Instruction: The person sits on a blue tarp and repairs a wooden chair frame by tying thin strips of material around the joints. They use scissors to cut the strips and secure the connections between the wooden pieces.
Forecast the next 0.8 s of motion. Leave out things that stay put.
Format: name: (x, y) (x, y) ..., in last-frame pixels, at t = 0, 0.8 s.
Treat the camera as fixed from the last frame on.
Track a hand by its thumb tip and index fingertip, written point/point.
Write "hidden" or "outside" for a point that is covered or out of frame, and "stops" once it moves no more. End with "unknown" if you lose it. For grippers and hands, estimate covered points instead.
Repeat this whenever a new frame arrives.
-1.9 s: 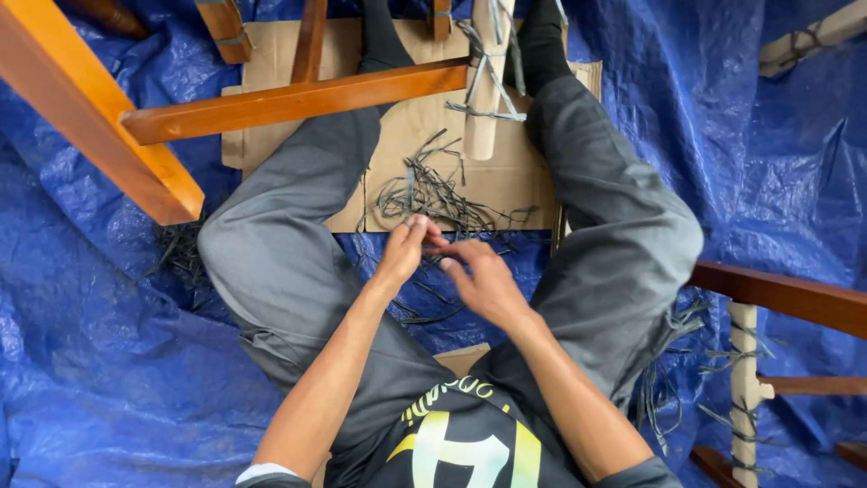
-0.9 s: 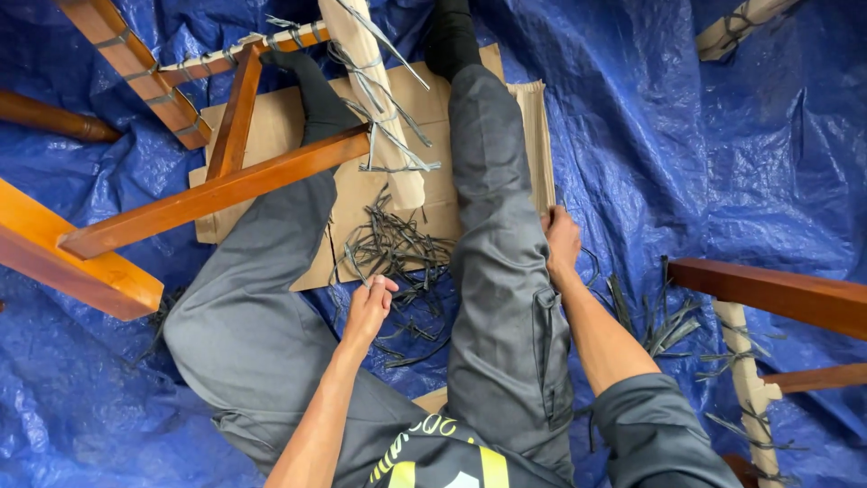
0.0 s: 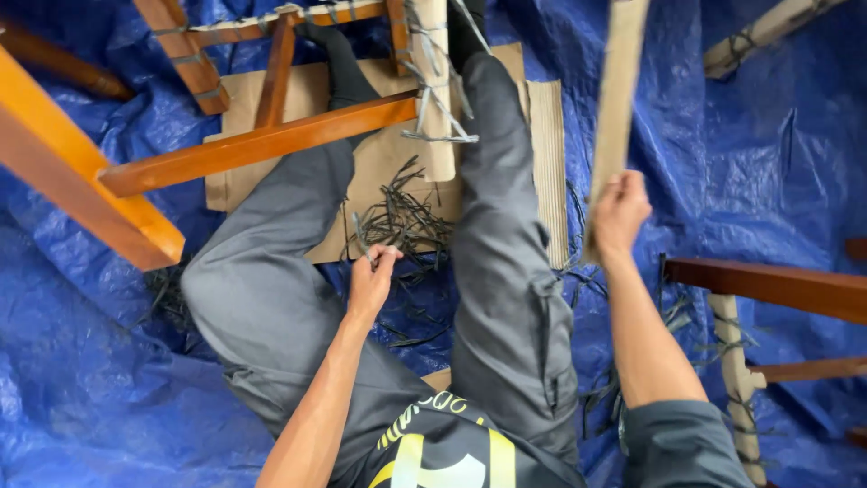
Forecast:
gray plastic tie string: (366, 251) (385, 256)
stack of corrugated cardboard strips: (616, 122) (574, 170)
right hand: (617, 174)/(617, 179) (576, 231)/(568, 231)

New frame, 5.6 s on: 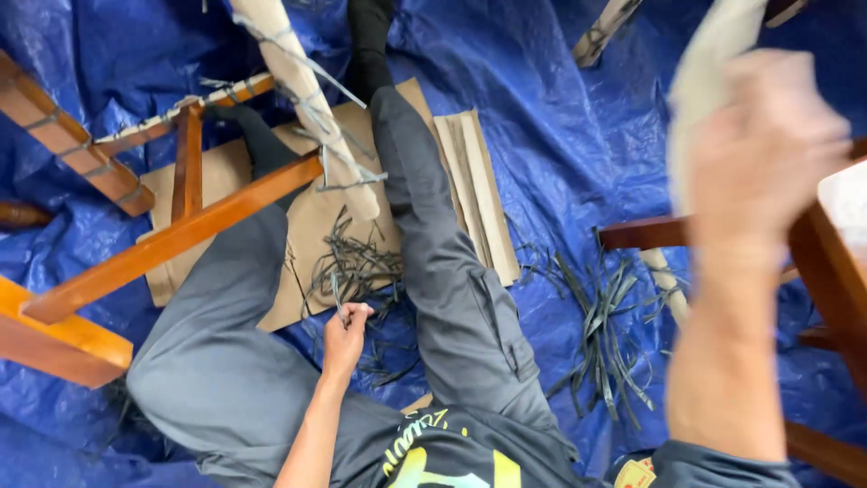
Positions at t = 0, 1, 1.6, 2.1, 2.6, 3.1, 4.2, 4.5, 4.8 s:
bunch of wide cardboard strips: hidden (525, 156) (530, 152) (514, 130) stops
folded narrow cardboard strip: hidden hidden hidden hidden hidden hidden (486, 166) (521, 155) (549, 169)

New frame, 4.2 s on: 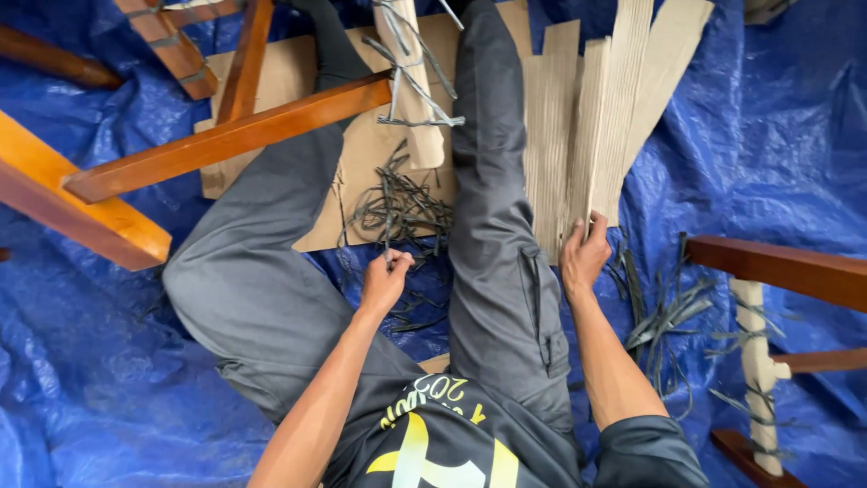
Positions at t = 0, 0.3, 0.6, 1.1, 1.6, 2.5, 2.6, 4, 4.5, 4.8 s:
gray plastic tie string: (387, 252) (387, 250) (389, 249) (390, 247) (388, 246) (392, 248) (393, 247) (125, 254) (138, 218) (162, 219)
notched cardboard strip: hidden hidden hidden (572, 76) (572, 76) (576, 126) (574, 129) (158, 203) (192, 151) (157, 153)
folded narrow cardboard strip: (591, 136) (644, 131) (405, 130) stops
flat corrugated cardboard strip: hidden (539, 146) (553, 135) (660, 131) (363, 110) stops
left hand: (410, 255)/(411, 262) (407, 256)/(409, 263) (410, 255)/(411, 263) (409, 253)/(410, 261) (410, 253)/(411, 261) (413, 250)/(413, 259) (412, 251)/(413, 259) (141, 218)/(171, 212) (163, 205)/(188, 222) (127, 169)/(100, 153)
right hand: (583, 221)/(591, 214) (601, 218)/(622, 205) (540, 218)/(565, 206) (612, 197)/(623, 194) (558, 201)/(565, 199) (550, 208)/(554, 215) (552, 210)/(556, 217) (308, 179)/(315, 170) (269, 87)/(277, 77) (264, 92)/(274, 79)

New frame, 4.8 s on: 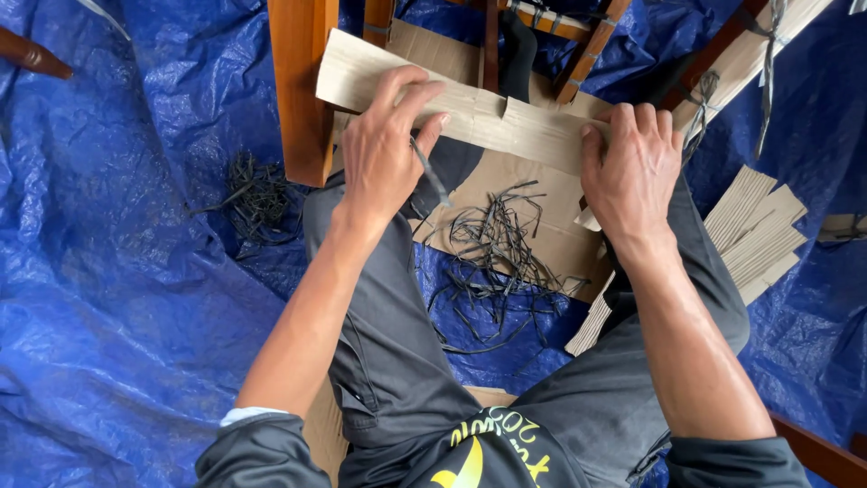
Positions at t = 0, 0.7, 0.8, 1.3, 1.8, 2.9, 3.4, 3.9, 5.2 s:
gray plastic tie string: (428, 169) (435, 157) (414, 151) (430, 169) (414, 179) (434, 222) (507, 209) (461, 149) (470, 102)
notched cardboard strip: (471, 115) (480, 113) (478, 108) (486, 109) (484, 115) (502, 109) (502, 109) (495, 115) (494, 118)
left hand: (439, 111)/(432, 84) (427, 116)/(419, 84) (411, 112)/(399, 77) (418, 129)/(412, 84) (397, 131)/(407, 110) (459, 160)/(460, 151) (473, 110)/(467, 83) (463, 121)/(462, 89) (477, 87)/(466, 85)
right hand: (588, 129)/(602, 124) (580, 139)/(577, 118) (588, 139)/(585, 115) (577, 149)/(583, 107) (595, 146)/(585, 108) (510, 213)/(529, 175) (509, 226)/(491, 237) (469, 152)/(454, 150) (447, 161)/(425, 168)

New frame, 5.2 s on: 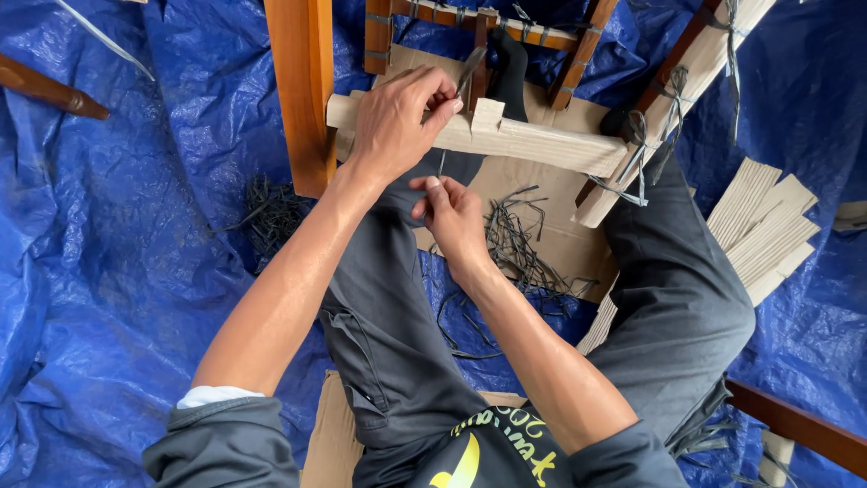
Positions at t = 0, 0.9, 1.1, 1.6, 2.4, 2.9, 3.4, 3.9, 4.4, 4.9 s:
gray plastic tie string: (452, 119) (459, 113) (459, 110) (454, 132) (453, 134) (461, 136) (463, 140) (451, 143) (448, 129) (469, 153)
notched cardboard strip: (477, 133) (479, 133) (477, 134) (482, 139) (461, 155) stops
left hand: (457, 105)/(447, 104) (457, 119)/(448, 120) (458, 113)/(445, 114) (456, 112)/(445, 115) (448, 150)/(447, 161) (454, 159)/(445, 160) (449, 184)/(461, 192) (428, 159)/(427, 178) (407, 111)/(428, 107) (456, 157)/(458, 154)
right hand: (434, 176)/(415, 184) (523, 35)/(516, 35) (487, 171)/(478, 168) (455, 163)/(441, 180) (449, 216)/(450, 209) (461, 111)/(469, 106) (463, 73)/(468, 84) (450, 120)/(449, 108) (457, 134)/(465, 138) (481, 158)/(463, 147)

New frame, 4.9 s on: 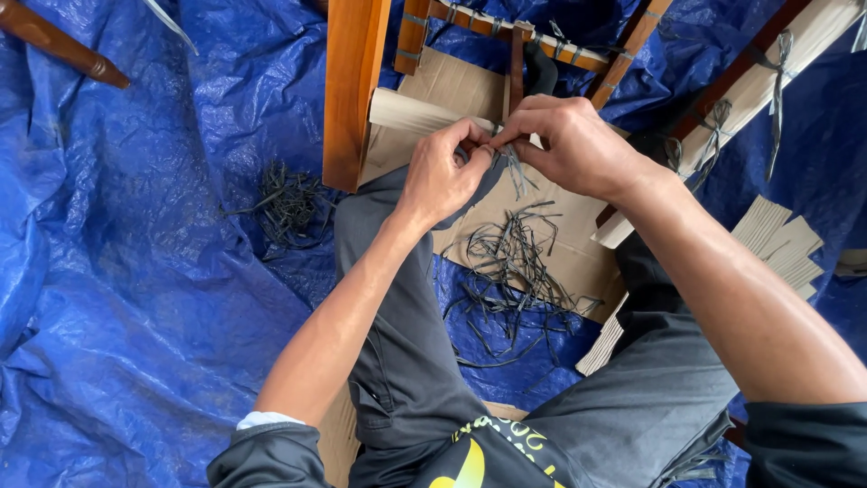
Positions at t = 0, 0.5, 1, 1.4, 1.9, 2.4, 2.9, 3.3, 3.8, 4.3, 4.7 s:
gray plastic tie string: (501, 146) (488, 134) (488, 138) (480, 137) (482, 132) (482, 133) (488, 108) (493, 119) (491, 134) (485, 123) (485, 123)
left hand: (487, 149)/(488, 147) (472, 126)/(478, 139) (459, 165)/(464, 171) (457, 163)/(465, 168) (454, 164)/(461, 169) (460, 166)/(459, 172) (502, 88)/(486, 89) (480, 129)/(464, 120) (470, 110)/(472, 66) (484, 128)/(470, 87) (474, 116)/(474, 88)
right hand: (514, 151)/(498, 139) (506, 115)/(504, 107) (501, 83)/(513, 86) (488, 117)/(497, 116) (491, 104)/(502, 109) (487, 104)/(491, 112) (486, 127)/(487, 118) (491, 111)/(492, 122) (494, 121)/(489, 131) (488, 132)/(492, 123) (491, 134)/(499, 112)

